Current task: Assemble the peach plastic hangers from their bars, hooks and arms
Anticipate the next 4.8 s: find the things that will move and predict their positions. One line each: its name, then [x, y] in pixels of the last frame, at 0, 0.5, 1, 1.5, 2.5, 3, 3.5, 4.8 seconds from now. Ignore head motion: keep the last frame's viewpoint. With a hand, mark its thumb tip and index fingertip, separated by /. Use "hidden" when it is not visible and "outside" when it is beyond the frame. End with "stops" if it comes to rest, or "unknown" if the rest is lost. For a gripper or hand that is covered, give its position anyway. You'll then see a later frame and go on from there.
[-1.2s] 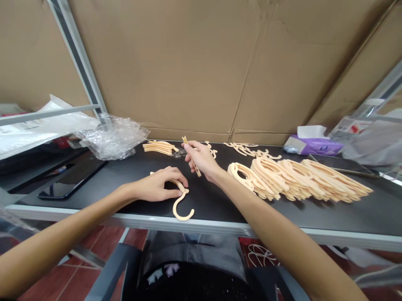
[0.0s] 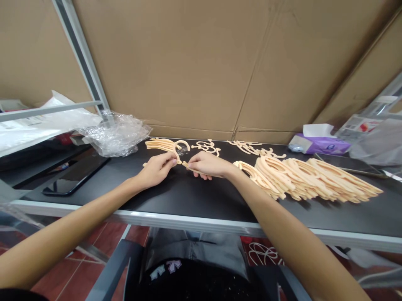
peach hanger hook with attached bar: [178, 159] [174, 163] [170, 167] [171, 171] [172, 171] [175, 175] [171, 172] [178, 169]
curved peach hanger bar: [191, 167] [185, 166] [184, 167] [184, 168] [184, 169] [185, 166] [185, 173] [187, 175]
left hand: [177, 161]/[177, 165] [180, 167]/[179, 166] [176, 167]/[177, 168] [175, 169]/[177, 172] [177, 169]/[179, 172] [180, 174]/[184, 176] [180, 175]/[180, 176] [178, 176]/[181, 180]

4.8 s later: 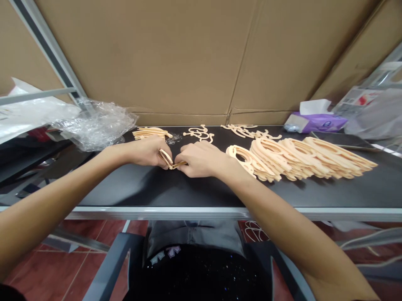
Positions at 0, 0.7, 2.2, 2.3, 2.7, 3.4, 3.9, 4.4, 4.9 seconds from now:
peach hanger hook with attached bar: [167, 160] [167, 157] hidden hidden [164, 159] [165, 153] [164, 152] [169, 150] [169, 159]
curved peach hanger bar: [178, 165] [177, 163] [172, 161] [172, 162] [169, 165] [167, 154] [167, 150] [172, 147] [175, 156]
right hand: [181, 163]/[181, 167] [181, 163]/[182, 164] [178, 161]/[180, 162] [178, 162]/[180, 163] [175, 165]/[179, 166] [172, 155]/[177, 161] [173, 151]/[176, 161] [178, 148]/[179, 157] [179, 153]/[179, 157]

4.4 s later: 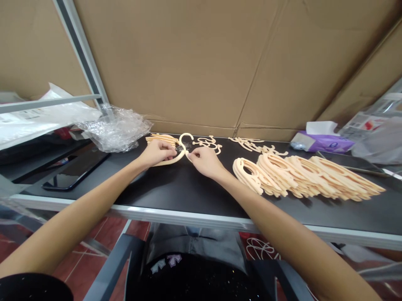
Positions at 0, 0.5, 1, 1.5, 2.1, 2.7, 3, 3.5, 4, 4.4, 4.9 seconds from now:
peach hanger hook with attached bar: [180, 156] [179, 165] [177, 164] [177, 165] [177, 165] [178, 156] [178, 150] [174, 153] [172, 154] [140, 171] [150, 167]
curved peach hanger bar: [188, 155] [189, 163] [198, 167] [198, 167] [198, 167] [196, 169] [194, 172] [194, 172] [192, 173] [190, 175] [187, 170]
peach notched hanger end arm: hidden hidden hidden hidden hidden hidden hidden [238, 143] [228, 139] [193, 154] [196, 161]
left hand: [177, 155]/[176, 156] [180, 164]/[180, 164] [178, 158]/[178, 161] [157, 147]/[162, 144] [164, 149]/[168, 148] [190, 170]/[194, 170] [192, 173]/[196, 170] [193, 173]/[197, 170] [191, 172]/[194, 175] [189, 170]/[182, 172] [188, 171]/[191, 174]
right hand: [189, 155]/[189, 164] [189, 160]/[189, 164] [212, 152]/[207, 152] [210, 155]/[207, 156] [218, 143]/[216, 143] [246, 150]/[243, 149] [244, 149]/[245, 149] [248, 150]/[243, 148] [240, 143]/[230, 138] [206, 155]/[197, 151] [203, 165]/[198, 167]

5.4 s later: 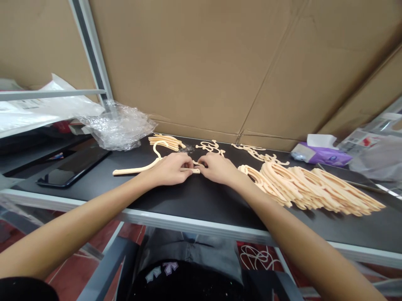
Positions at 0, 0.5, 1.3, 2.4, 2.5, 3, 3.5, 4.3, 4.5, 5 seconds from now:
peach notched hanger end arm: [197, 164] [200, 161] [201, 170] [201, 173] [201, 173] [202, 174] [201, 174] [198, 171] [196, 170] [194, 169]
right hand: [197, 165]/[199, 167] [207, 164]/[204, 166] [203, 168]/[202, 173] [200, 169]/[203, 176] [199, 169]/[203, 176] [199, 170]/[202, 177] [198, 171]/[202, 177] [198, 170]/[198, 174] [197, 170]/[199, 175] [201, 172]/[200, 173]

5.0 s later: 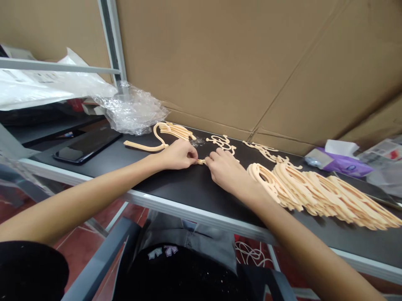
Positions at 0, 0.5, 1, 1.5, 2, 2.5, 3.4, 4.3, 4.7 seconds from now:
peach hanger hook with attached bar: [158, 148] [158, 148] [159, 148] [160, 149] [166, 153] [165, 152] [165, 152] [165, 152] [172, 151]
peach notched hanger end arm: [203, 161] [202, 162] [207, 158] [224, 163] [229, 164] stops
peach notched hanger end arm: hidden hidden hidden hidden hidden hidden [263, 149] [184, 120] [183, 116]
left hand: [194, 160]/[196, 164] [193, 160]/[196, 160] [197, 158]/[197, 160] [195, 159]/[197, 160] [196, 163]/[206, 166] [198, 161]/[203, 164] [198, 160]/[199, 162] [185, 121]/[190, 129] [186, 120]/[186, 126]
right hand: [211, 165]/[209, 166] [211, 165]/[208, 167] [206, 159]/[204, 164] [234, 135]/[225, 137] [266, 154]/[264, 154] [265, 157]/[262, 156] [268, 154]/[263, 149] [187, 141]/[182, 141] [177, 158]/[172, 158]

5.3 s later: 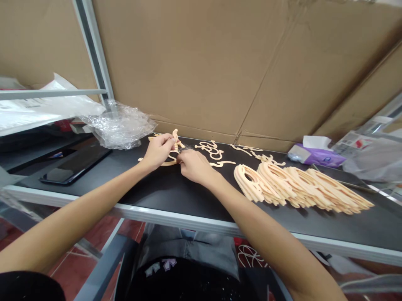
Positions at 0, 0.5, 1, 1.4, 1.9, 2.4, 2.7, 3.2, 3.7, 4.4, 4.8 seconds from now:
peach hanger hook with attached bar: [170, 163] [174, 164] [180, 162] [181, 161] [187, 162] [184, 163] [184, 164] [183, 163] [214, 153] stops
peach notched hanger end arm: [222, 164] [221, 156] [223, 154] [225, 153] [230, 151] [230, 151] [230, 151] [233, 149] [239, 156] [248, 165] [254, 163]
peach notched hanger end arm: [175, 135] [175, 137] [176, 139] [174, 147] [174, 156] [177, 159] [177, 159] [177, 158] [176, 156] [173, 162] [172, 161]
left hand: [176, 140]/[176, 147] [177, 142]/[178, 147] [177, 143]/[174, 151] [170, 149]/[165, 156] [172, 158]/[168, 163] [174, 160]/[174, 162] stops
right hand: [184, 163]/[179, 166] [184, 161]/[178, 163] [193, 165]/[190, 167] [187, 160]/[189, 165] [194, 166]/[190, 165] [189, 165]/[187, 167] [190, 167]/[186, 167] [189, 166]/[185, 166] [187, 163]/[184, 164] stops

